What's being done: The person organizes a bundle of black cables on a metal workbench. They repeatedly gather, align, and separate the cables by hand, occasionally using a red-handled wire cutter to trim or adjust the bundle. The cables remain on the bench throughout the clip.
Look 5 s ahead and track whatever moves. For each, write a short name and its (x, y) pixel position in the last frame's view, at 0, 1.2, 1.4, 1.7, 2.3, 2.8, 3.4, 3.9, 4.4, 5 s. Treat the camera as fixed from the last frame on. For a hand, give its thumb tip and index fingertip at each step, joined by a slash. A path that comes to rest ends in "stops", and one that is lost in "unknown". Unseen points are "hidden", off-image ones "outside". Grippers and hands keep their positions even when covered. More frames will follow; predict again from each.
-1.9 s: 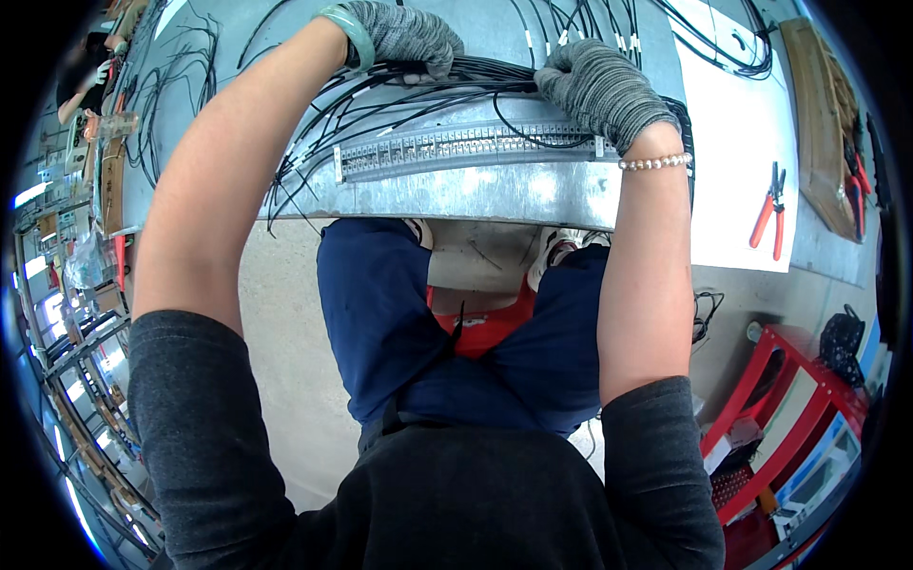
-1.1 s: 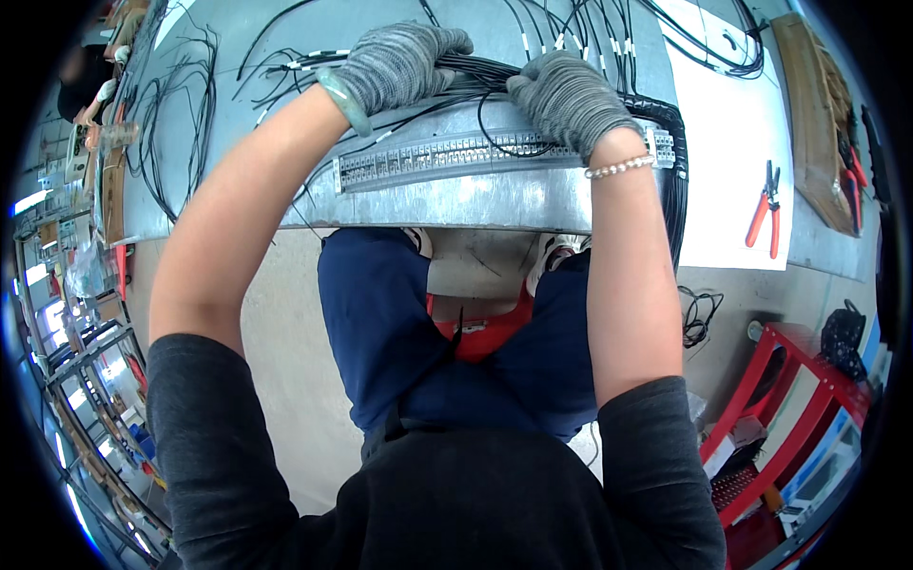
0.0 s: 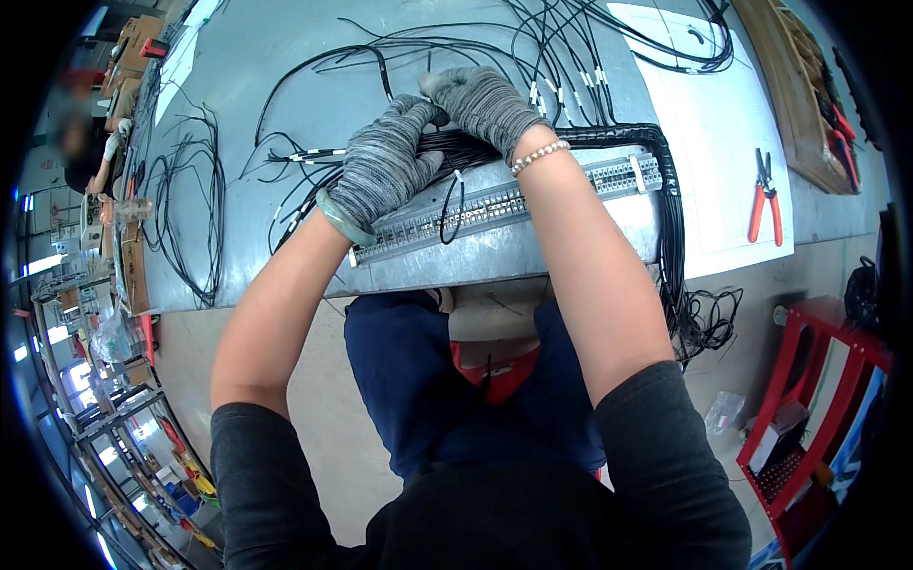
black cable bundle with white labels: (459, 148) (486, 144) (486, 146) (560, 144) (543, 147) (494, 146) (502, 147) (500, 145) (511, 144) (519, 144)
left hand: (431, 155)/(431, 114) (454, 146)/(440, 117) (458, 145)/(448, 134) (585, 89)/(567, 28) (498, 114)/(482, 117) (503, 113)/(490, 121) (514, 96)/(499, 104) (498, 125)/(492, 124) (503, 156)/(495, 132) (500, 155)/(497, 131)
right hand: (426, 89)/(430, 95) (716, 30)/(704, 24) (785, 64)/(772, 54) (808, 48)/(772, 21) unknown

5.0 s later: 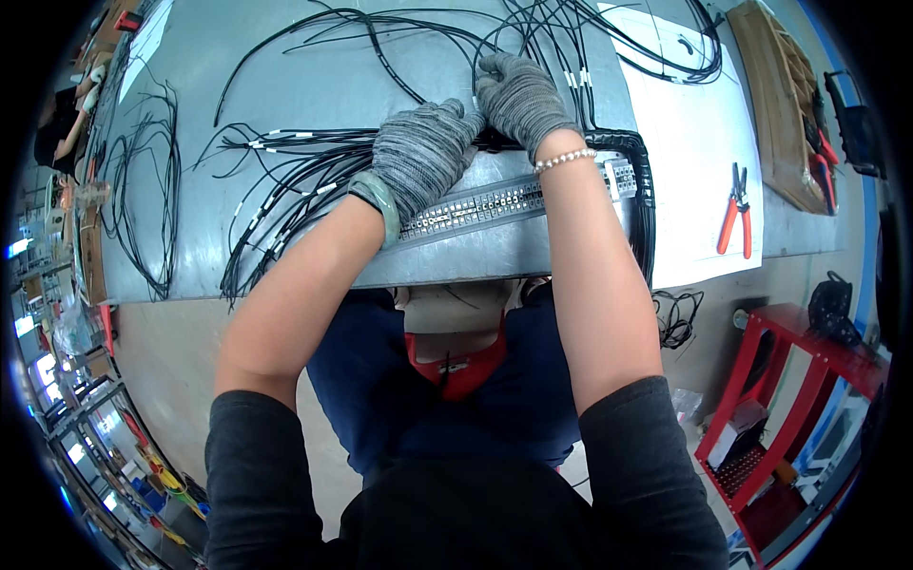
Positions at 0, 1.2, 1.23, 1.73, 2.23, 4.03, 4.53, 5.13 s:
black cable bundle with white labels: (488, 140) (490, 140) (490, 139) (492, 141) (520, 141) (503, 119) (506, 110) (499, 115)
black spiral cable wrap: (325, 14) (325, 14) (325, 14) (325, 14) (325, 14) (325, 14) (325, 14) (387, 257)
left hand: (467, 150)/(466, 124) (495, 112)/(481, 113) (493, 111)/(480, 112) (497, 108)/(488, 106) (504, 105)/(492, 116) (471, 124)/(480, 111) (497, 121)/(479, 104) (504, 108)/(475, 122)
right hand: (476, 81)/(482, 69) (490, 75)/(495, 80) (489, 76)/(494, 78) (488, 43)/(493, 47) outside (499, 134)/(525, 121) (512, 128)/(525, 120) (502, 138)/(504, 130)

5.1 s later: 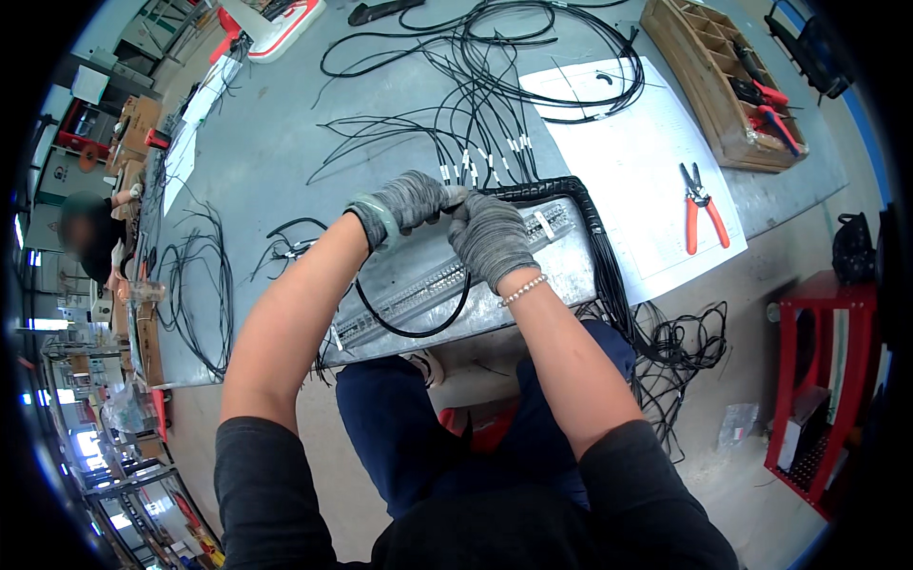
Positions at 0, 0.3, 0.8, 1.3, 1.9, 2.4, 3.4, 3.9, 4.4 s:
black cable bundle with white labels: (454, 204) (465, 194) (451, 191) (451, 195) (444, 206) (444, 208) (424, 221) (450, 211) (426, 209)
black spiral cable wrap: (399, 332) (390, 342) (390, 332) (279, 223) (331, 160) (326, 156) (420, 347) (467, 328) (464, 315)
left hand: (457, 197)/(442, 214) (458, 200)/(434, 209) (445, 207)/(433, 200) (436, 208)/(429, 191) (432, 190)/(434, 181) (430, 196)/(437, 188) (370, 503)/(375, 491) (442, 224)/(444, 211) (451, 206)/(438, 219)
right hand: (456, 221)/(458, 215) (455, 225)/(459, 223) (460, 206)/(462, 180) (459, 206)/(460, 185) (457, 216)/(459, 191) (458, 219)/(461, 194) (456, 214)/(450, 205) (455, 215)/(451, 207) (449, 228)/(437, 220)

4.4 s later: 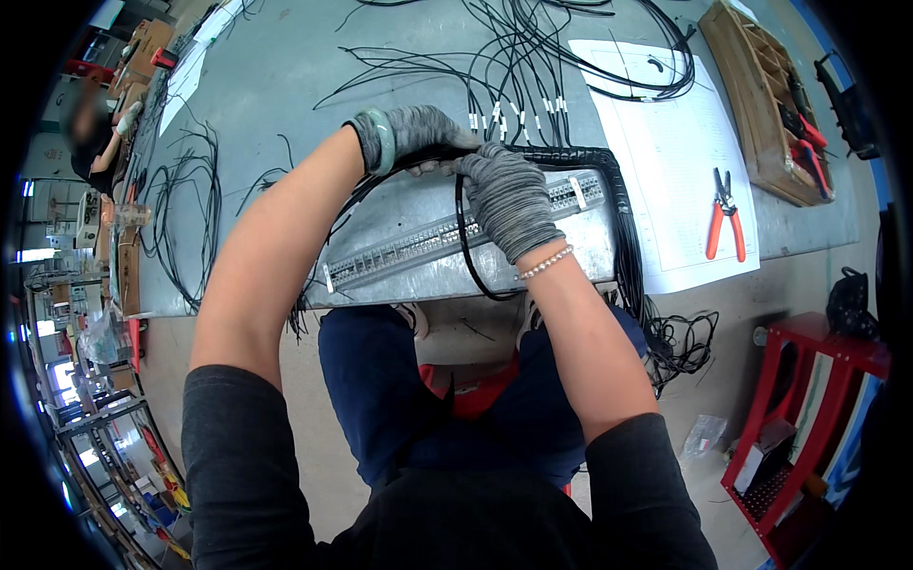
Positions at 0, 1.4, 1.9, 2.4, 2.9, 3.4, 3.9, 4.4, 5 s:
black cable bundle with white labels: (451, 152) (469, 155) (454, 161) (448, 154) (450, 157) (450, 163) (466, 174) (479, 173) (487, 171)
black spiral cable wrap: (472, 274) (400, 250) (392, 247) (365, 250) (386, 279) hidden hidden hidden hidden
left hand: (479, 154)/(461, 166) (436, 155)/(449, 145) (449, 143)/(443, 138) (438, 168)/(420, 139) (290, 281)/(283, 255) (461, 141)/(443, 142) (451, 176)/(448, 162) (456, 180)/(453, 163) (457, 180)/(457, 162)
right hand: (473, 177)/(461, 167) (479, 166)/(489, 140) (477, 173)/(487, 142) (463, 166)/(472, 144) (474, 166)/(480, 146) (464, 175)/(473, 150) (494, 150)/(496, 135) (494, 128)/(502, 123) (490, 127)/(501, 123)

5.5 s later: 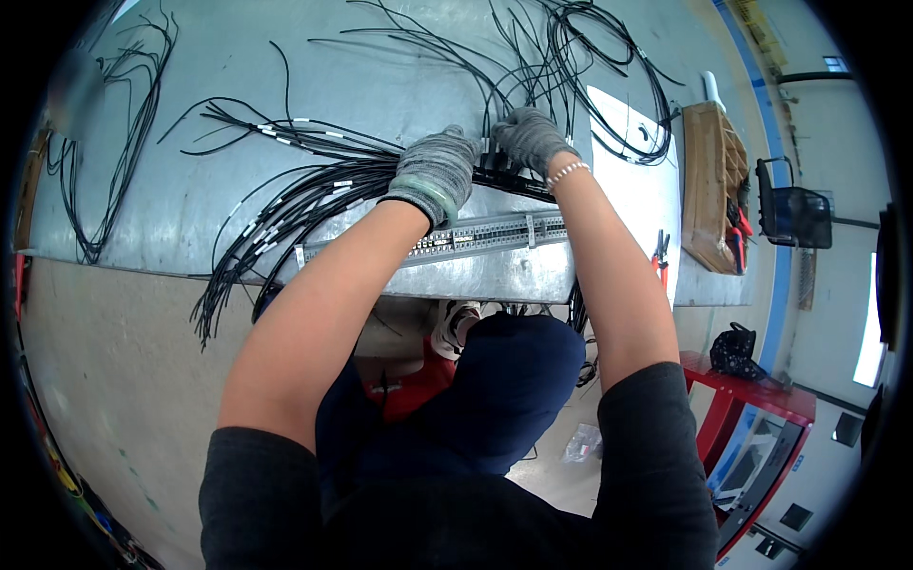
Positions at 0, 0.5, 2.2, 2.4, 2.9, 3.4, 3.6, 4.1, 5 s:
right hand: (489, 134)/(504, 134) (504, 132)/(508, 135) (496, 45)/(500, 40) (489, 104)/(489, 102) (480, 132)/(482, 138) (490, 133)/(488, 143) (469, 141)/(483, 145) (484, 130)/(486, 141) (485, 134)/(489, 144)

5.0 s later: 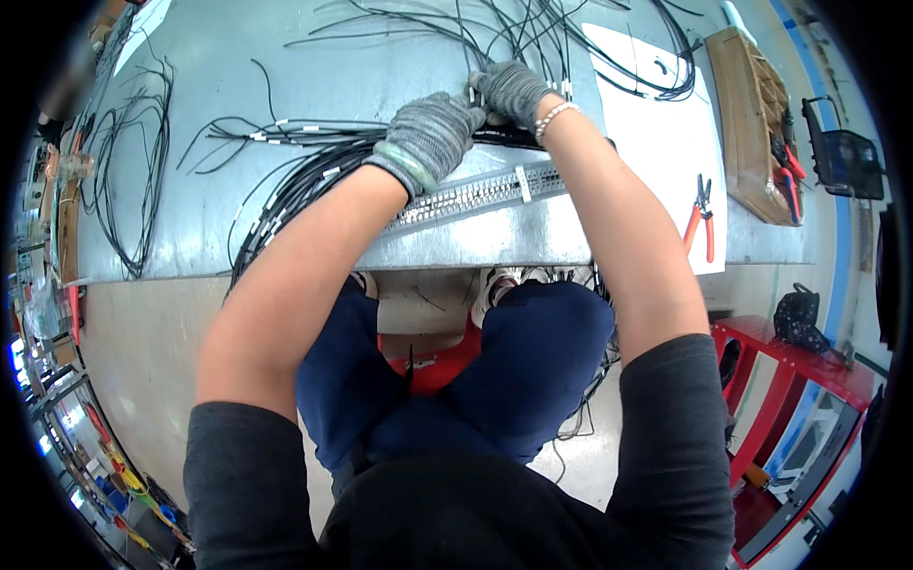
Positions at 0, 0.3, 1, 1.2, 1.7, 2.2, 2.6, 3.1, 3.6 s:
right hand: (473, 95)/(482, 105) (455, 74)/(464, 101) (465, 94)/(473, 93) (474, 90)/(476, 97) (482, 71)/(486, 85) (472, 50)/(483, 55) (467, 74)/(479, 81) outside (490, 217)/(498, 160)

